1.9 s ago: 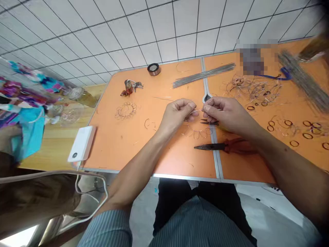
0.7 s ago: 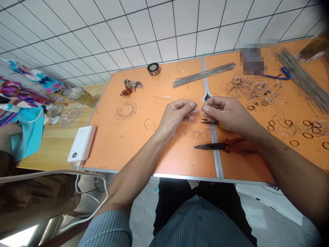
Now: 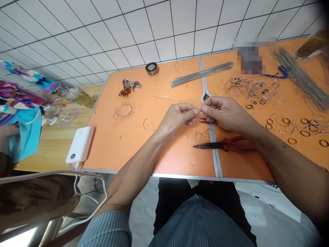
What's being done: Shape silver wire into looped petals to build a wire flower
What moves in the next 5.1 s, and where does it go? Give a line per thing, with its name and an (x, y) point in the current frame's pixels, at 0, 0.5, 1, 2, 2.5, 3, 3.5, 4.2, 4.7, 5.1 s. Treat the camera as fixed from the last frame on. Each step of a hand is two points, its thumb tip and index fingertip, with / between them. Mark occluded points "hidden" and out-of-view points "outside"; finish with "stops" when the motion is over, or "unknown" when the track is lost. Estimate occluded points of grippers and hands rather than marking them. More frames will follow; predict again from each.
looped silver wire flower: (196, 126) (196, 125) (195, 119) (196, 120) (193, 115) (198, 111) (205, 93) (189, 78) (194, 78) (194, 80)
left hand: (207, 109)/(197, 115) (206, 111)/(196, 116) (199, 103)/(191, 109) (203, 106)/(194, 112) (192, 98)/(185, 107) (202, 106)/(196, 108) (205, 108)/(197, 109) (185, 88)/(182, 93) (187, 86)/(188, 96) (195, 93)/(192, 100)
right hand: (197, 110)/(203, 113) (197, 107)/(205, 114) (196, 103)/(204, 109) (203, 108)/(205, 111) (199, 106)/(203, 108) (204, 100)/(210, 104) (203, 86)/(207, 83) (196, 93)/(202, 98) (202, 95)/(210, 98) (205, 98)/(214, 100)

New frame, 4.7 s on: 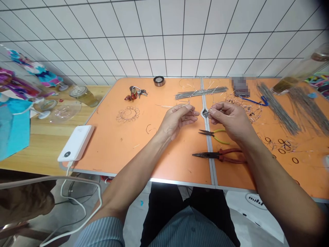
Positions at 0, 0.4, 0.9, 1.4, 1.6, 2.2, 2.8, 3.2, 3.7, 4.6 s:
left hand: (195, 102)/(193, 110) (201, 109)/(196, 113) (198, 105)/(192, 110) (202, 108)/(196, 112) (201, 112)/(194, 110) (199, 116)/(195, 115) (197, 117)/(193, 115) (197, 117)/(193, 115) (197, 116)/(193, 114) (198, 118)/(193, 116)

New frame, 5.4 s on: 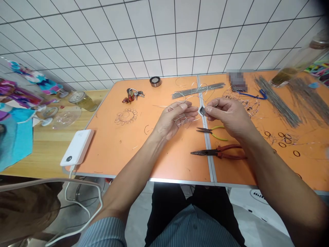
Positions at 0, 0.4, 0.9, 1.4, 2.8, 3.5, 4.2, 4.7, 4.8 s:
left hand: (190, 102)/(190, 105) (186, 99)/(187, 101) (182, 96)/(185, 100) (180, 96)/(183, 99) (185, 96)/(186, 102) (184, 95)/(185, 102) (186, 96)/(185, 103) (189, 98)/(189, 106) (192, 100)/(191, 108)
right hand: (202, 110)/(206, 111) (201, 110)/(203, 111) (200, 113)/(200, 114) (199, 114)/(200, 112) (207, 103)/(209, 109) (203, 111)/(200, 106) (204, 110)/(201, 109) (207, 107)/(203, 101) (206, 107)/(201, 103)

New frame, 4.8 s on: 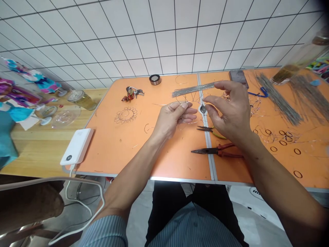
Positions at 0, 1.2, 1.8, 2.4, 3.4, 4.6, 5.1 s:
looped silver wire flower: (192, 106) (193, 106) (192, 108) (189, 117) stops
left hand: (193, 98)/(191, 106) (190, 95)/(189, 103) (189, 96)/(190, 103) (195, 104)/(188, 112) (195, 104)/(188, 110) (199, 110)/(190, 115) (193, 103)/(186, 109)
right hand: (207, 105)/(202, 101) (200, 109)/(202, 109) (200, 104)/(204, 109) (198, 114)/(202, 117) (197, 112)/(200, 113) (198, 114)/(200, 118) (199, 115)/(201, 116)

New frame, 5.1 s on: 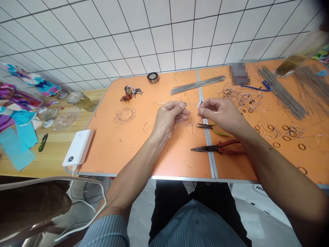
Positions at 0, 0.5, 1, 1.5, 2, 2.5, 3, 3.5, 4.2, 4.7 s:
looped silver wire flower: (190, 116) (189, 119) (189, 120) (189, 118) (189, 119) (188, 119) (189, 116) (189, 123) (189, 119) (190, 120)
left hand: (190, 100)/(184, 107) (197, 108)/(188, 112) (200, 110)/(190, 115) (194, 108)/(187, 111) (198, 110)/(189, 113) (196, 111)/(188, 113) (188, 106)/(182, 108) (196, 114)/(188, 115) (194, 109)/(187, 112) (187, 95)/(188, 111)

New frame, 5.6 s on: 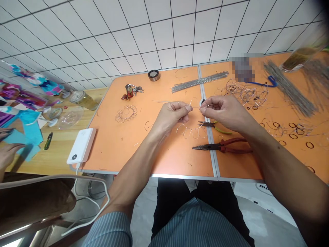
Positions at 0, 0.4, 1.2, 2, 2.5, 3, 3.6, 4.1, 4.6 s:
looped silver wire flower: (191, 119) (193, 120) (192, 124) (192, 123) (193, 124) (194, 120) (194, 121) (193, 123) (192, 128)
left hand: (196, 106)/(190, 112) (202, 109)/(193, 115) (193, 114)/(195, 114) (201, 113)/(191, 116) (200, 115)/(193, 117) (198, 109)/(189, 112) (196, 113)/(195, 113) (196, 115)/(197, 115) (200, 120)/(195, 119)
right hand: (200, 112)/(201, 113) (200, 112)/(201, 114) (201, 116)/(199, 116) (195, 111)/(199, 114) (196, 111)/(199, 112) (200, 96)/(202, 106) (197, 106)/(201, 111) (193, 111)/(200, 113) (197, 115)/(199, 118)

